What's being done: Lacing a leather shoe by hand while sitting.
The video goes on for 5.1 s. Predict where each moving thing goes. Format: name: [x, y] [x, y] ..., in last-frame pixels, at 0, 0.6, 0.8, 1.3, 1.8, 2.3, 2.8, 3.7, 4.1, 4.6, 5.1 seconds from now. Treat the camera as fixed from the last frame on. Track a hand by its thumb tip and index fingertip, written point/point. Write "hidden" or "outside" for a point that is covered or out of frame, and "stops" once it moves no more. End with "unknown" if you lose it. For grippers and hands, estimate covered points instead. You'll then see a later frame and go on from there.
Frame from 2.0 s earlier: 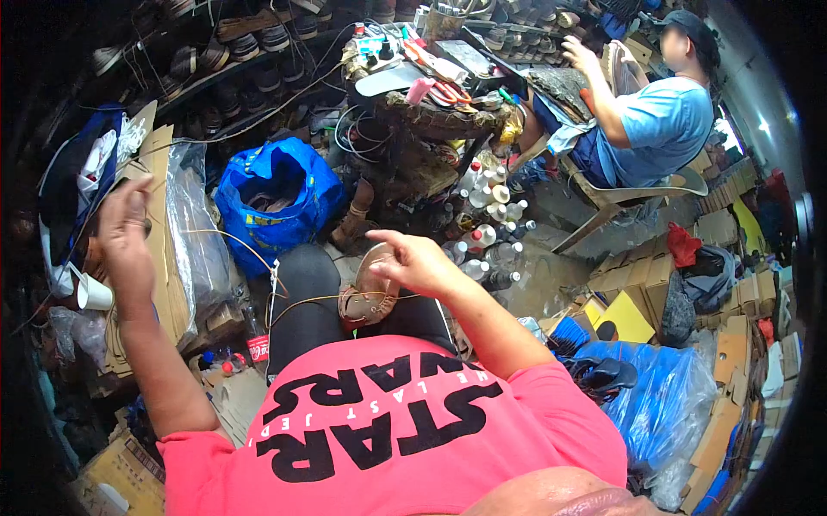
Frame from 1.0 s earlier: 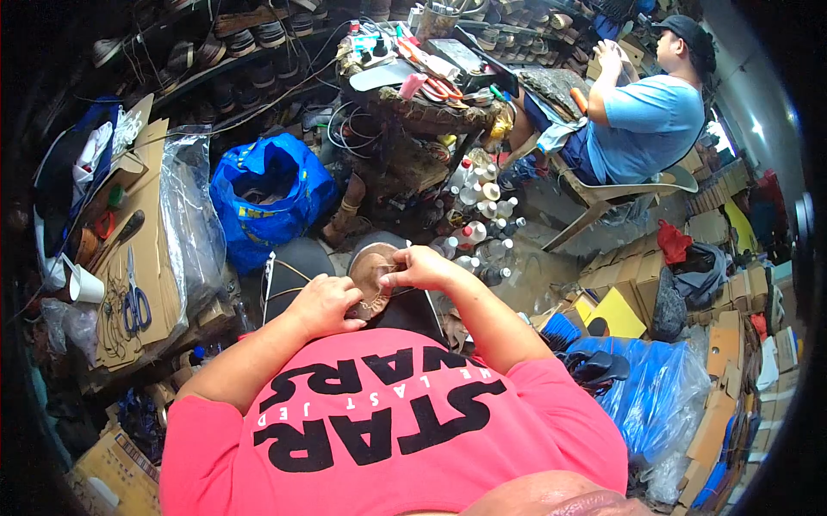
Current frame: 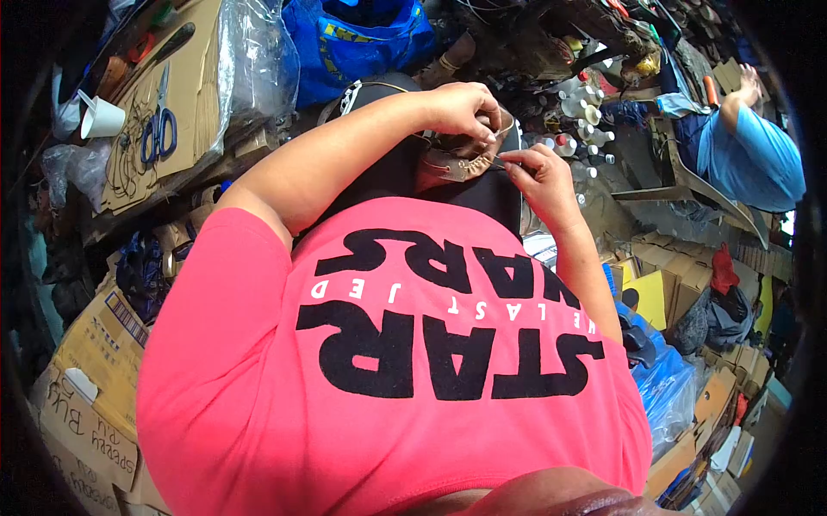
tan leather lace: [498, 139] [486, 149] [484, 148] [471, 157] [476, 149] [440, 125] [477, 144] [478, 151] [474, 150] [481, 153] [480, 154]
left hand: [487, 142]/[496, 124] [476, 145]/[493, 145] [479, 146]/[491, 145] [465, 153]/[491, 142] [464, 150]/[488, 138] [390, 85]/[398, 81] [455, 135]/[466, 132] [451, 145]/[466, 144] [453, 151]/[468, 145] [468, 156]/[468, 143] [449, 143]/[453, 139]
right hand: [509, 167]/[507, 158] [503, 168]/[500, 159] [502, 167]/[500, 157] [502, 171]/[490, 160] [487, 167]/[481, 156] [490, 179]/[483, 165] [507, 171]/[492, 154] [503, 166]/[489, 154] [496, 170]/[489, 152] [490, 162]/[489, 150] [502, 167]/[506, 162]

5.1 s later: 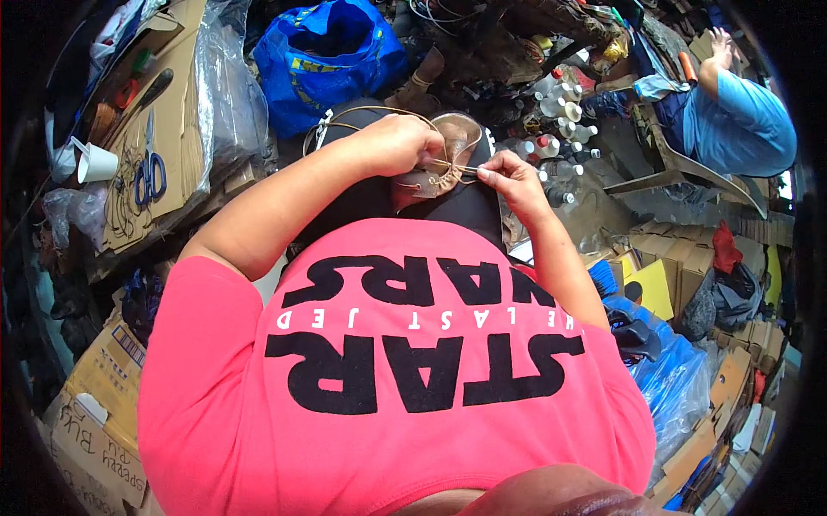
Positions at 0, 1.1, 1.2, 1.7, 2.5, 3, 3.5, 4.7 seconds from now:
brown leather shoe: [437, 165] [426, 162] [418, 158] [440, 162] [437, 165] [430, 163] stops
tan leather lace: [455, 168] [453, 167] [446, 161] [455, 169] [455, 173] [437, 165] [448, 165] [427, 162]
left hand: [423, 161]/[427, 155] [407, 160]/[407, 159] [398, 160]/[398, 157] [424, 170]/[429, 167] [419, 170]/[423, 167] [340, 145]/[344, 143] [413, 137]/[402, 158] [238, 118]/[234, 132]
right hand: [479, 177]/[482, 172] [498, 186]/[494, 185] [515, 192]/[520, 191] [471, 177]/[476, 174] [477, 175]/[483, 170] [525, 189]/[521, 189] [547, 144]/[533, 152] [547, 185]/[550, 191]

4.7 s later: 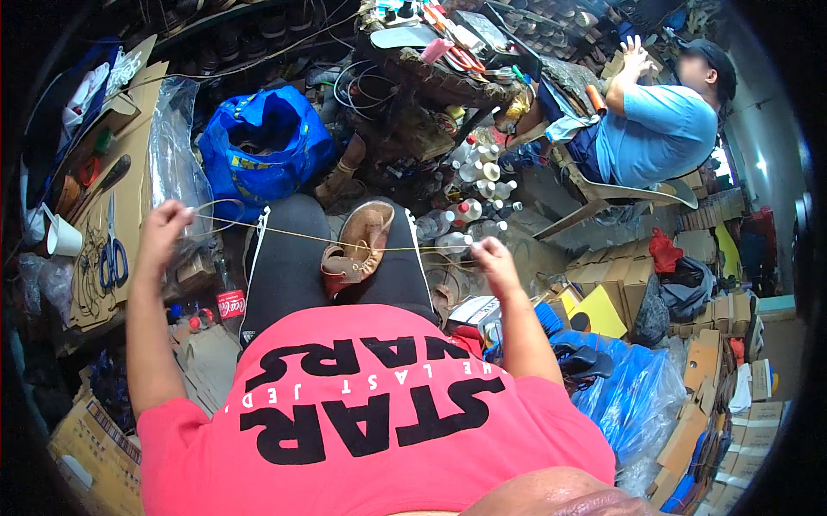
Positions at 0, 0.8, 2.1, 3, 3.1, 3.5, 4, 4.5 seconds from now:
tan leather lace: [355, 245] [388, 241] [377, 249] [368, 251] [367, 248] [366, 246] [372, 253] [373, 251]
left hand: [189, 211]/[185, 224] [381, 240]/[387, 216] [371, 251]/[390, 248] [269, 210]/[263, 219] [267, 198]/[271, 211] [281, 153]/[275, 186] [255, 172]/[260, 189] [360, 278]/[358, 262]
right hand: [471, 246]/[475, 251] [406, 243]/[403, 236] [400, 256]/[390, 250] [447, 219]/[444, 222] [464, 210]/[453, 207] [405, 261]/[420, 265] [456, 272]/[451, 254] [386, 240]/[396, 216]

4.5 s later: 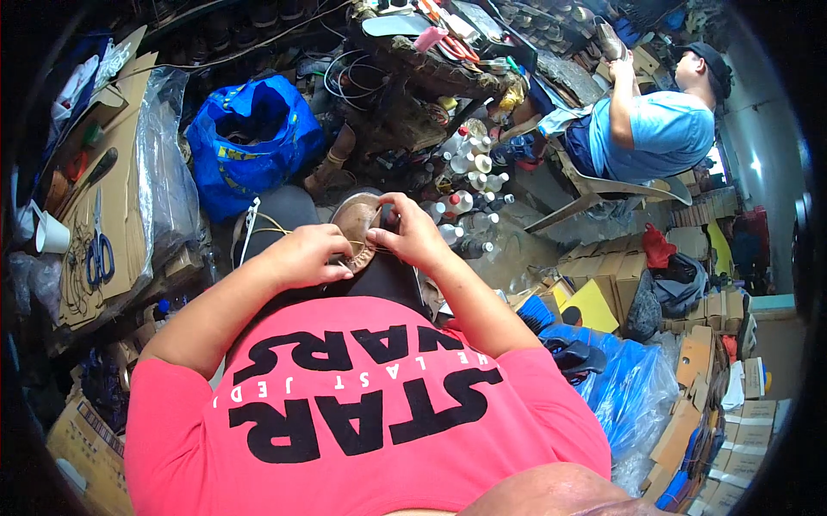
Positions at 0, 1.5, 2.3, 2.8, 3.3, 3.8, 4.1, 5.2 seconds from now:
tan leather lace: [359, 245] [279, 218] [333, 245] [325, 252] [368, 244] stops
metal lacing needle: hidden hidden [391, 235] [382, 252] [380, 244] hidden hidden hidden
left hand: [346, 273]/[344, 256] [358, 276]/[355, 249] [376, 224]/[380, 204] [365, 234]/[379, 228] [367, 234]/[384, 228] [363, 242]/[384, 227] [356, 213]/[371, 202] [344, 239]/[354, 236]
right hand: [372, 234]/[382, 209] [380, 224]/[383, 210] [408, 245]/[402, 235] [397, 252]/[390, 244] [390, 253]/[386, 243] [393, 248]/[385, 240] [384, 248]/[382, 240] [395, 245]/[381, 240]

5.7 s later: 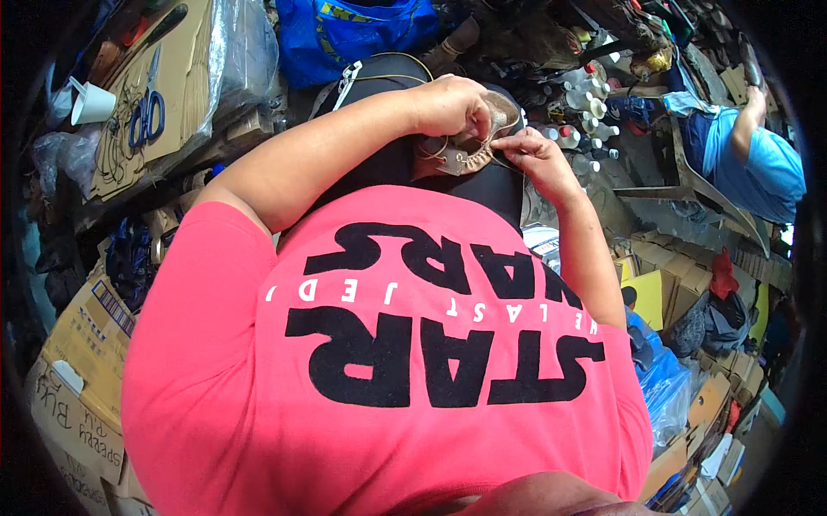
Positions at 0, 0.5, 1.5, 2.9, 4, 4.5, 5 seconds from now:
brown leather shoe: [465, 144] [477, 135] [477, 140] [481, 135] [476, 151] stops
tan leather lace: [487, 142] [490, 137] [487, 155] [512, 153] [521, 122] [461, 134] [460, 133]
metal lacing needle: hidden [501, 144] [496, 160] [524, 142] hidden hidden hidden
left hand: [469, 134]/[484, 133] [476, 142]/[478, 132] [472, 141]/[469, 141] [498, 154]/[476, 139] [508, 124]/[499, 144] [129, 22]/[130, 5] [356, 92]/[344, 100]
right hand: [505, 157]/[493, 142] [496, 151]/[496, 141] [501, 174]/[504, 170] [540, 144]/[543, 144] [539, 112]/[523, 116] [619, 239]/[627, 225] [543, 171]/[542, 179]

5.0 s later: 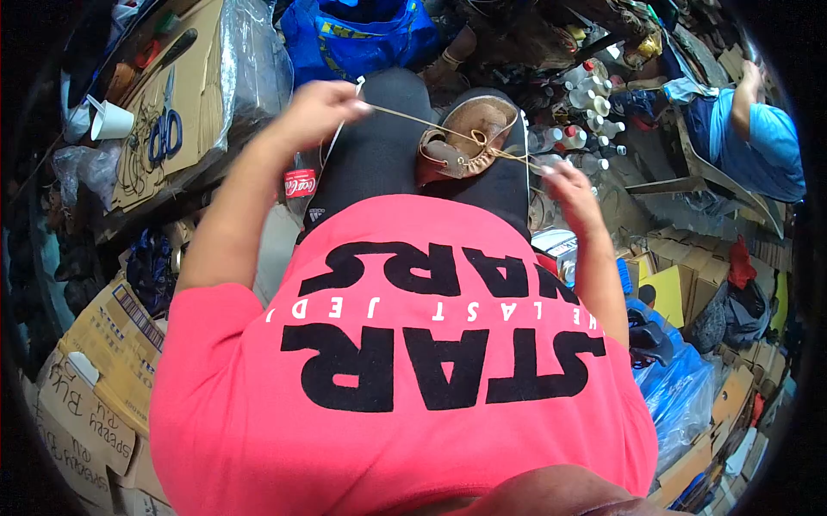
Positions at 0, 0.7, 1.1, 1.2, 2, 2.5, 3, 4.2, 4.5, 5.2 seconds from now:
brown leather shoe: [467, 142] [461, 151] [466, 149] [466, 150] [457, 151] [462, 144] [462, 144] [464, 160] [467, 147] [467, 147]
tan leather lace: [463, 138] [500, 149] [487, 148] [487, 149] [474, 148] [468, 142] [465, 140] [489, 164] [509, 159] [497, 157]
metal lacing needle: hidden [505, 151] hidden hidden hidden hidden hidden [497, 167] [512, 150] [505, 159]
left hand: [360, 106]/[350, 114] [488, 145]/[495, 124] [482, 148]/[492, 143] [478, 148]/[493, 146] [475, 138]/[491, 116] [374, 99]/[360, 104] [376, 46]/[361, 80] [491, 144]/[501, 117] [495, 132]/[502, 114] [480, 134]/[500, 134]
right hand: [547, 171]/[548, 179] [516, 153]/[514, 146] [505, 164]/[502, 154] [507, 167]/[501, 155] [492, 155]/[494, 150] [529, 146]/[529, 154] [563, 137]/[553, 167] [501, 171]/[507, 174] [529, 167]/[523, 155] [522, 163]/[513, 151]

